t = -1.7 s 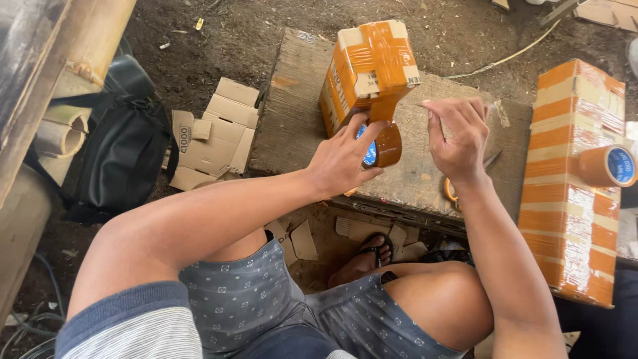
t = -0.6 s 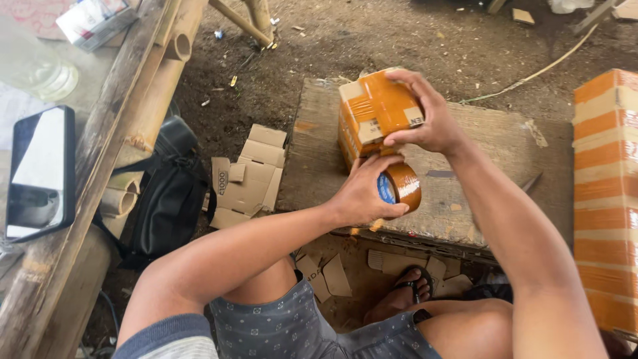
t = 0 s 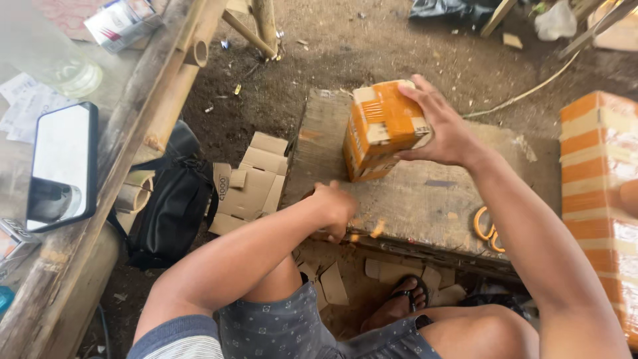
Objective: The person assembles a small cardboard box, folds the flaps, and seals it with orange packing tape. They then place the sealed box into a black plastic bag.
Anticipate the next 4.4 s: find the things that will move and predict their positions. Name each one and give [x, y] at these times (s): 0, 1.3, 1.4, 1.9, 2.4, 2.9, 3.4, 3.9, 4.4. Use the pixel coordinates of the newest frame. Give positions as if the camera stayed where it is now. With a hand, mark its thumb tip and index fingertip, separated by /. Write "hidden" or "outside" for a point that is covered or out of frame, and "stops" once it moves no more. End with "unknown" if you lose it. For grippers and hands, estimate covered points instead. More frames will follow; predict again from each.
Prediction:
small cardboard box with orange tape: [384, 130] [353, 148] [348, 149] [344, 146] [369, 138] [359, 144] stops
orange packing tape roll with blue core: [317, 199] [329, 262] [333, 266] [331, 265] [383, 161] [417, 180] [417, 189] stops
left hand: [328, 239]/[335, 221] [333, 275]/[341, 257] [338, 278]/[351, 251] [336, 280]/[386, 238] [385, 162]/[379, 120] [415, 142]/[414, 141] [407, 112]/[404, 111] stops
right hand: [397, 152]/[402, 85] [343, 151]/[343, 93] [337, 153]/[330, 87] [397, 169]/[376, 91] [405, 179]/[406, 106] [418, 206]/[424, 177] [423, 184]/[410, 183] stops

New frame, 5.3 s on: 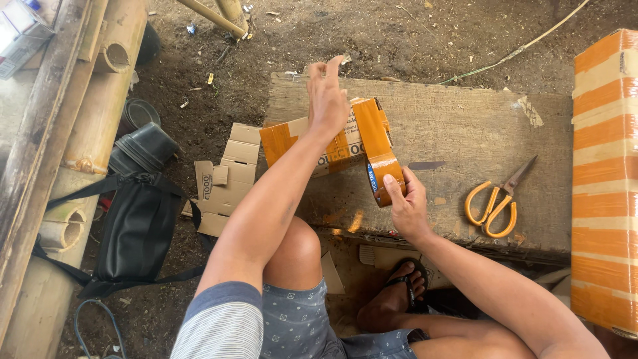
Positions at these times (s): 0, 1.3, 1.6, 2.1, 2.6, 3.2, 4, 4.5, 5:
small cardboard box with orange tape: [324, 138] [323, 144] [322, 144] [309, 107] [307, 100] [315, 98] [319, 149] [322, 140] [318, 133]
orange packing tape roll with blue core: [386, 181] [387, 185] [390, 174] [365, 87] [372, 113] [370, 144] [379, 143] [376, 157] [373, 170]
left hand: [344, 95]/[343, 58] [359, 158]/[379, 98] [360, 149]/[387, 103] [352, 115]/[336, 65] [357, 120]/[334, 63] [353, 112]/[336, 58] [356, 127]/[370, 114] [354, 162]/[341, 124] [355, 152]/[345, 99]
right hand: [388, 177]/[381, 176] [386, 177]/[383, 184] [392, 169]/[386, 171] [370, 82]/[362, 87] [380, 90]/[373, 104] [377, 126]/[369, 133] [380, 137]/[373, 129] unknown

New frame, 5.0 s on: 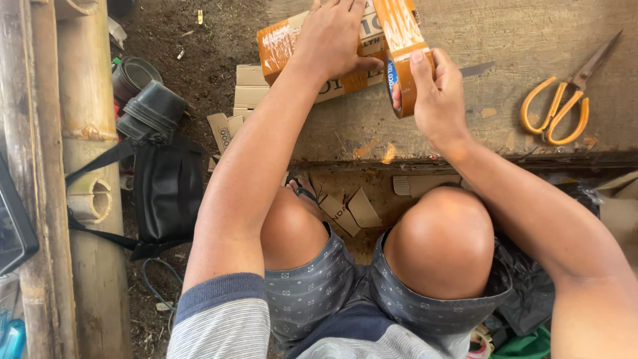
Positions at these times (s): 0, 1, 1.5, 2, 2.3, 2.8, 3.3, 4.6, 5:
small cardboard box with orange tape: [334, 52] [328, 45] [329, 38] [329, 32] [329, 36] [334, 42] [329, 61] stops
orange packing tape roll with blue core: [409, 83] [388, 18] [412, 40] [412, 65] [408, 78] [411, 112] [418, 117] [410, 146] [406, 146]
thin cutter blade: [477, 70] [477, 70] [477, 70] [477, 70] [477, 70] [477, 70] [477, 70] [431, 66] [448, 99]
right hand: [418, 51]/[404, 64] outside outside/[420, 6] [424, 27]/[410, 47] [420, 45]/[409, 63] [419, 89]/[406, 98] [432, 96]/[418, 99] [450, 70]/[440, 67] [434, 90]/[437, 69]

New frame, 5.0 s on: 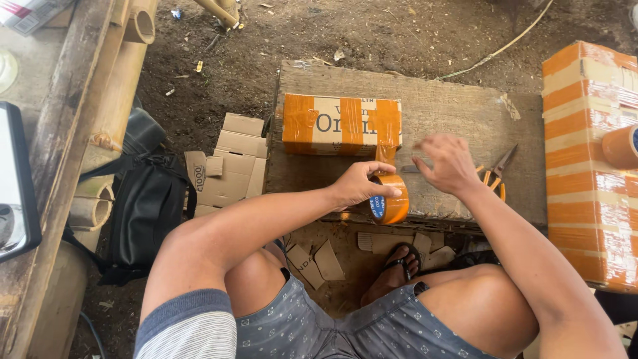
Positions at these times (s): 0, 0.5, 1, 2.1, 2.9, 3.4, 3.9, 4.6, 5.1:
small cardboard box with orange tape: [342, 126] [343, 123] [344, 130] [361, 117] [380, 136] [394, 137] [373, 129] [387, 96] [382, 101]
orange packing tape roll with blue core: [389, 198] [383, 199] [312, 226] [368, 204] [442, 187] [467, 188] stops
left hand: [397, 193]/[395, 171] [395, 200]/[390, 179] [328, 275]/[344, 254] [394, 236]/[405, 217] [495, 219]/[493, 202] [390, 161]/[382, 81] [345, 112]/[295, 47] [377, 132]/[328, 89] [350, 96]/[275, 35]
right hand: [410, 160]/[411, 145] [373, 155]/[371, 111] [367, 160]/[367, 110] [337, 93]/[347, 27] [342, 110]/[393, 66] [414, 129]/[406, 78] [379, 180]/[383, 110] [396, 157]/[409, 107] [378, 164]/[424, 93]

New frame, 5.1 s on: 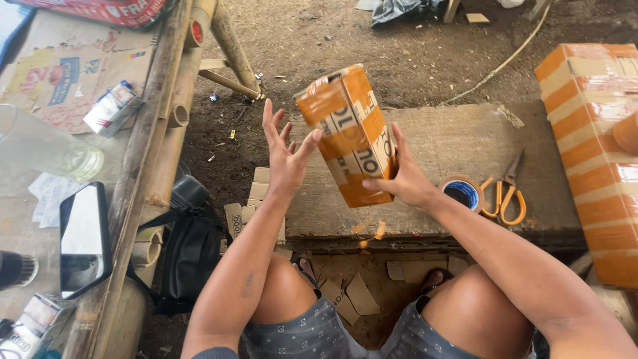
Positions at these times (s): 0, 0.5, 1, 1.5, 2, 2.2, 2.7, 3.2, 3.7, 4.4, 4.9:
small cardboard box with orange tape: [349, 136] [340, 155] [339, 138] [342, 141] [332, 142] [328, 139] [323, 145] stops
orange packing tape roll with blue core: [460, 196] [460, 196] [447, 197] [485, 167] [527, 140] [528, 162] [540, 188] stops
black plastic bag: hidden hidden hidden [542, 279] [542, 279] [542, 279] [542, 279] outside outside [484, 315] hidden
left hand: [320, 137]/[266, 104] [335, 190]/[297, 103] [364, 174]/[300, 106] [367, 167]/[313, 102] [358, 155]/[302, 98] [353, 151]/[288, 98] [343, 182]/[336, 135] [373, 205]/[392, 174] [425, 245]/[452, 217] [378, 215]/[374, 190] unknown
right hand: [362, 187]/[396, 122] [362, 211]/[368, 145] [438, 212]/[456, 194] [489, 182]/[501, 175] [540, 145]/[535, 143] [522, 173]/[529, 167] [584, 280]/[583, 276] outside outside [451, 255]/[460, 223] [479, 312]/[496, 283]

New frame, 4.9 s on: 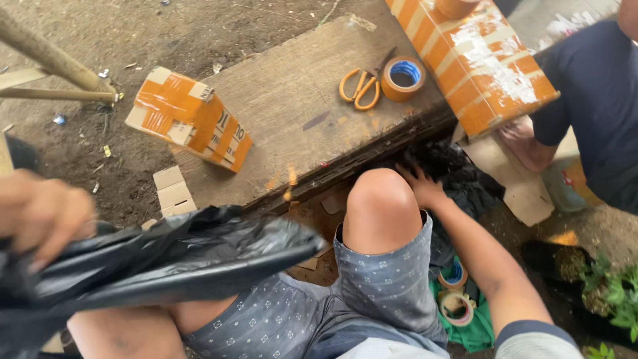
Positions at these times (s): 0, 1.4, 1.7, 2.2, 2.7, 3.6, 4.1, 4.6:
thin cutter blade: [315, 121] hidden hidden [326, 93] hidden hidden hidden hidden
black plastic bag: hidden [240, 125] [274, 134] [295, 217] [276, 146] [240, 113] [249, 149] [301, 163]
right hand: [398, 204]/[403, 175] [307, 129]/[292, 109] [302, 124]/[283, 112] [324, 102]/[318, 97] [311, 97]/[298, 95] [287, 76]/[284, 86] [300, 114]/[297, 111] [321, 108]/[313, 96]

